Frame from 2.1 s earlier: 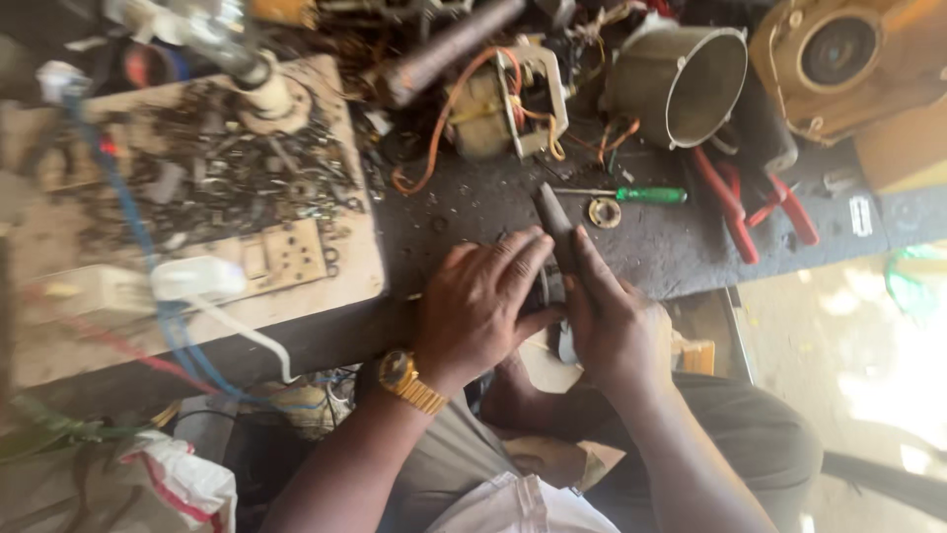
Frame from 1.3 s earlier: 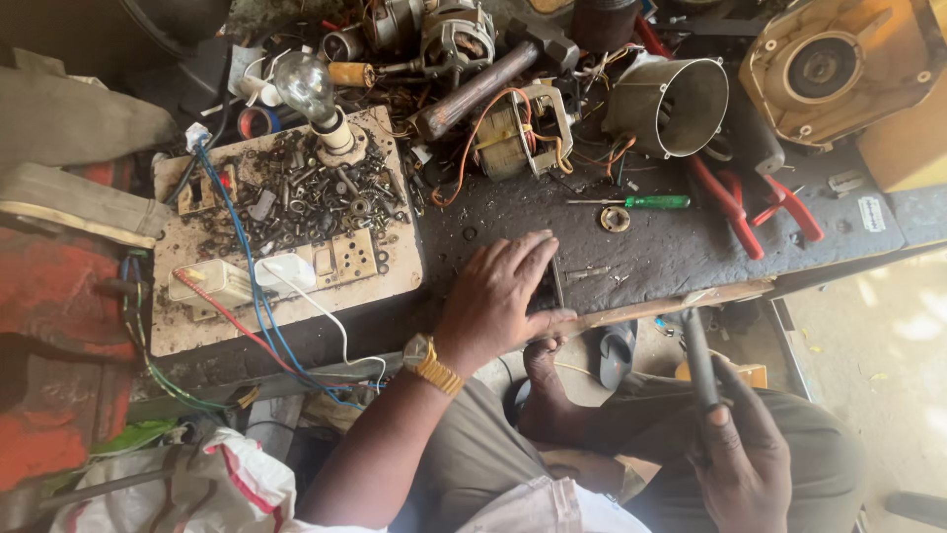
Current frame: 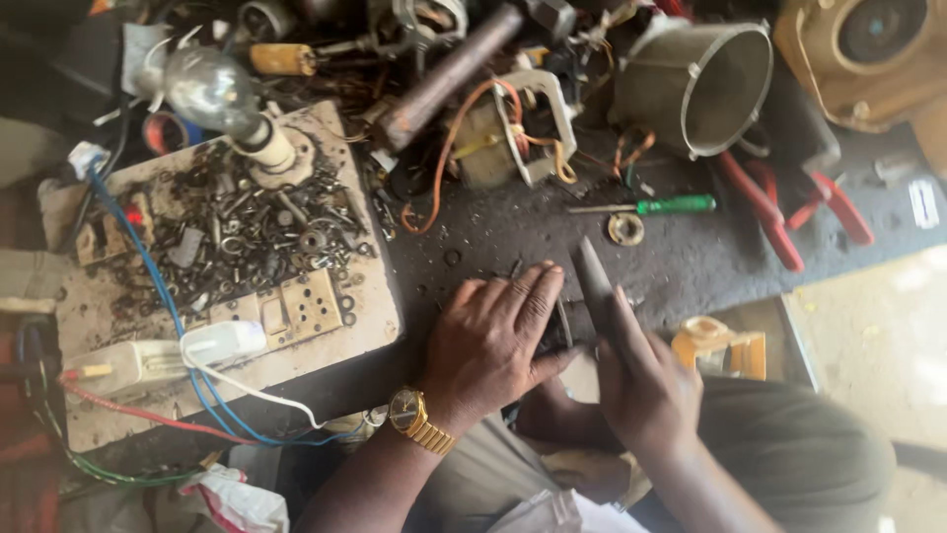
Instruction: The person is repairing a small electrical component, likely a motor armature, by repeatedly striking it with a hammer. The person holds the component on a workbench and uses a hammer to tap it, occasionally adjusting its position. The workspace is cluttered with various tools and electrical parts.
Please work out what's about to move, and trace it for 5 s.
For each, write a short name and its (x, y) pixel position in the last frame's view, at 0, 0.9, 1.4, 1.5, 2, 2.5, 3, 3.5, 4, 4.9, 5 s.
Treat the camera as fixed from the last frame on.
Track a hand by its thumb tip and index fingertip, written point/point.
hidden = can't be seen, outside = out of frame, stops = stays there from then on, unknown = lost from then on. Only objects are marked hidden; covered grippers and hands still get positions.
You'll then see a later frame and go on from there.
flat metal file: (604, 303) (609, 315) (586, 270) (594, 286) (727, 394) (615, 348) (603, 325) (585, 268) (599, 309) (761, 324) (726, 334)
left hand: (582, 354)/(553, 258) (576, 359)/(556, 270) (577, 357)/(561, 271) (579, 351)/(571, 274) (589, 373)/(569, 284) (590, 361)/(562, 277) (579, 355)/(554, 265) (574, 345)/(555, 259) (577, 348)/(556, 259) (586, 356)/(577, 289) (594, 358)/(583, 288)
right hand: (605, 342)/(620, 292) (612, 353)/(620, 301) (605, 315)/(615, 262) (610, 327)/(621, 281) (735, 437)/(743, 389) (618, 376)/(632, 332) (608, 358)/(616, 308) (605, 323)/(612, 271) (611, 348)/(617, 290) (772, 365)/(750, 365) (736, 377)/(742, 341)

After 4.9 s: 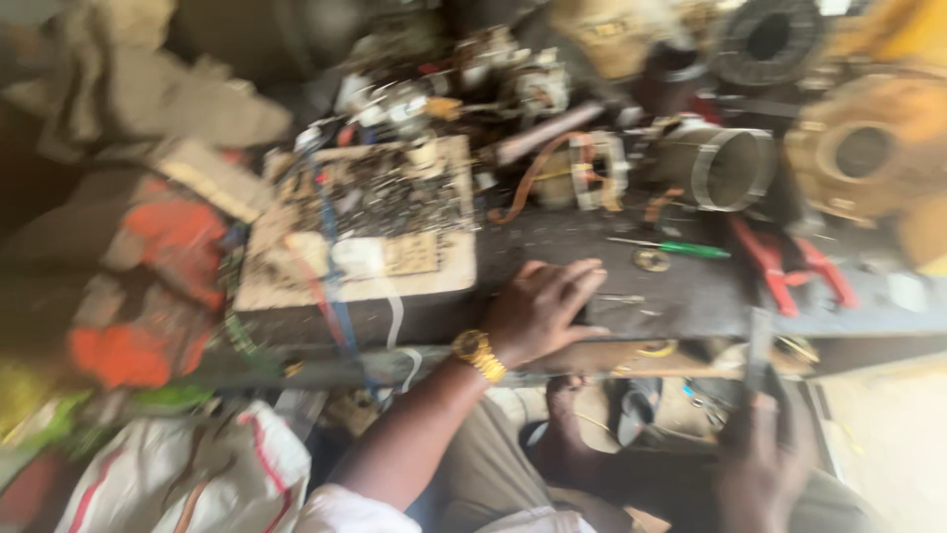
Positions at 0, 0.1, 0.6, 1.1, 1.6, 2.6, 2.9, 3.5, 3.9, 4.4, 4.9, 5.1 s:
flat metal file: (759, 363) (727, 367) (682, 380) (679, 382) (673, 384) (758, 411) (664, 369) (618, 318) (620, 299) (623, 292) (625, 323) (621, 274)
left hand: (598, 337)/(598, 273) (605, 341)/(602, 273) (598, 332)/(592, 264) (599, 334)/(593, 267) (598, 335)/(592, 267) (598, 340)/(596, 268) (602, 336)/(593, 259) (599, 322)/(592, 253) (601, 319)/(592, 257) (604, 315)/(595, 248) (602, 324)/(591, 254) (602, 323)/(598, 252)
right hand: (766, 400)/(749, 403) (733, 406)/(742, 378) (693, 402)/(700, 374) (689, 405)/(697, 377) (655, 412)/(687, 378) (726, 454)/(765, 416) (662, 410)/(682, 376) (616, 346)/(629, 313) (620, 340)/(631, 301) (618, 335)/(633, 290) (624, 348)/(627, 299) (620, 313)/(633, 272)

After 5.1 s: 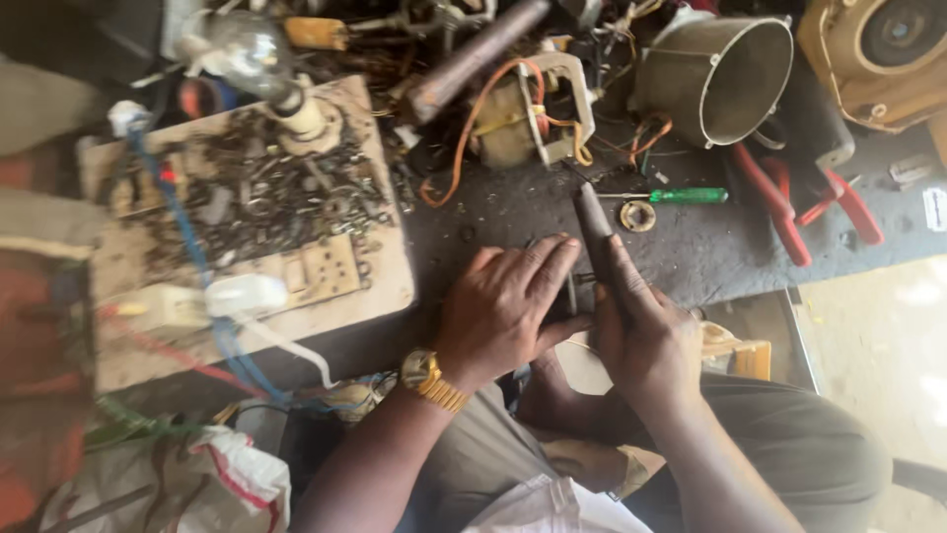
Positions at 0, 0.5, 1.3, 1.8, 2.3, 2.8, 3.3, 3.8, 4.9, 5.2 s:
flat metal file: (601, 247) (743, 328) (615, 316) (605, 272) (604, 281) (615, 318) (762, 339) (665, 362) (604, 279) (597, 249)
motor armature with shaft: (552, 290) (547, 297) (547, 299) (544, 293) (543, 280) (543, 289) (546, 292) (545, 299) (537, 277) (537, 279)
left hand: (588, 325)/(571, 234) (584, 331)/(575, 242) (588, 329)/(566, 242) (581, 321)/(560, 239) (587, 311)/(559, 224) (581, 324)/(561, 236) (580, 327)/(572, 237) (588, 328)/(566, 242) (581, 304)/(558, 222) (579, 311)/(557, 230)
right hand: (606, 297)/(617, 245) (754, 385)/(761, 339) (617, 346)/(628, 302) (613, 319)/(619, 269) (609, 321)/(617, 267) (613, 340)/(621, 286) (766, 377)/(785, 334) (669, 397)/(685, 354) (609, 311)/(612, 263) (607, 291)/(611, 242)

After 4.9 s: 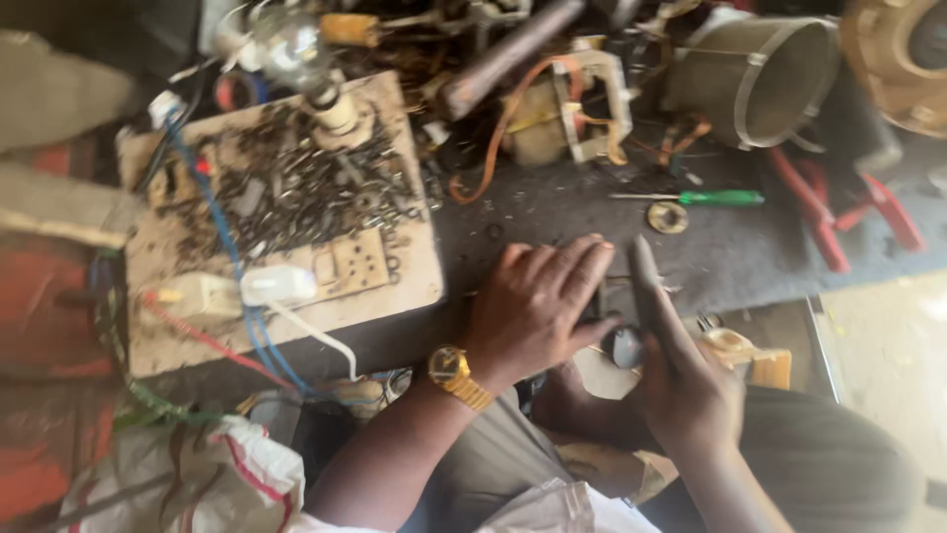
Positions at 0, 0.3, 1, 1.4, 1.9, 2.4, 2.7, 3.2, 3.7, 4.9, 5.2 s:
flat metal file: (650, 296) (643, 264) (731, 375) (687, 401) (682, 411) (669, 412) (698, 402) (648, 304) (641, 274) (798, 384) (742, 372)
motor armature with shaft: (580, 292) (580, 294) (584, 300) (590, 306) (582, 301) (583, 308) (586, 314) (585, 307) (585, 298) (582, 292) (579, 300)
left hand: (625, 322)/(606, 236) (622, 328)/(604, 244) (619, 319)/(609, 253) (629, 334)/(620, 264) (626, 330)/(607, 259) (626, 334)/(609, 255) (630, 349)/(612, 256) (618, 343)/(613, 267) (619, 337)/(611, 251) (621, 329)/(607, 247) (629, 335)/(609, 248)
right hand: (652, 330)/(659, 280) (651, 309)/(659, 258) (726, 399)/(744, 365) (693, 430)/(706, 397) (689, 443)/(698, 404) (676, 450)/(684, 409) (700, 447)/(719, 405) (655, 339)/(669, 298) (649, 319)/(661, 272) (793, 421)/(799, 377) (743, 409)/(749, 382)

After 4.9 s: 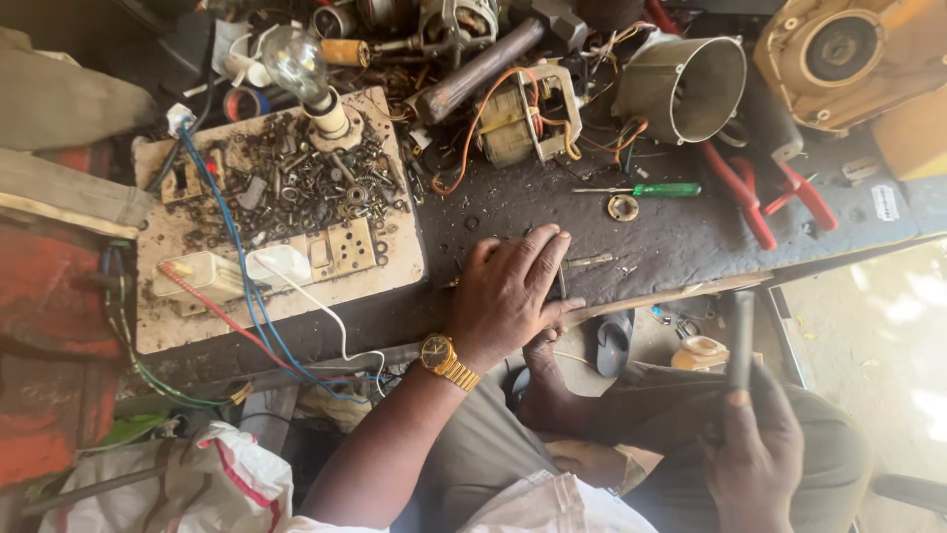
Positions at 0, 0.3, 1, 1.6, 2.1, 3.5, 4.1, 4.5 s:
flat metal file: (740, 355) (694, 352) (601, 305) (593, 267) (606, 309) (685, 353) (620, 301) (594, 247)
left hand: (580, 308)/(562, 231) (587, 313)/(564, 232) (575, 307)/(565, 231) (572, 304)/(560, 223) (582, 305)/(561, 218) (579, 302)/(570, 231) (579, 290)/(562, 218) (571, 280)/(555, 208)
right hand: (736, 388)/(742, 351) (695, 384)/(702, 361) (605, 334)/(613, 293) (594, 305)/(602, 255) (611, 338)/(607, 285) (684, 389)/(709, 346) (626, 335)/(637, 290) (603, 288)/(610, 241)

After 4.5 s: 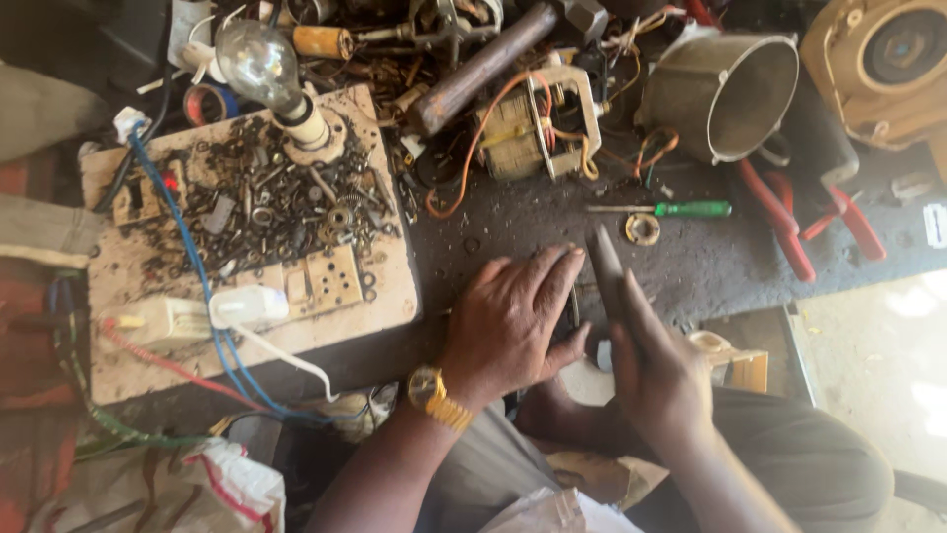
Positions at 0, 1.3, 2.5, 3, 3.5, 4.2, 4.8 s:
flat metal file: (613, 286) (622, 315) (694, 429) (694, 415) (677, 397) (624, 379) (670, 454)
left hand: (588, 329)/(572, 246) (593, 318)/(572, 241) (608, 340)/(594, 259) (587, 336)/(575, 265) (589, 333)/(587, 274) (591, 324)/(586, 267) (593, 310)/(588, 249)
right hand: (621, 332)/(632, 280) (620, 342)/(625, 286) (715, 476)/(716, 424) (705, 458)/(702, 416) (697, 450)/(704, 399) (630, 406)/(635, 370) (672, 493)/(683, 449)

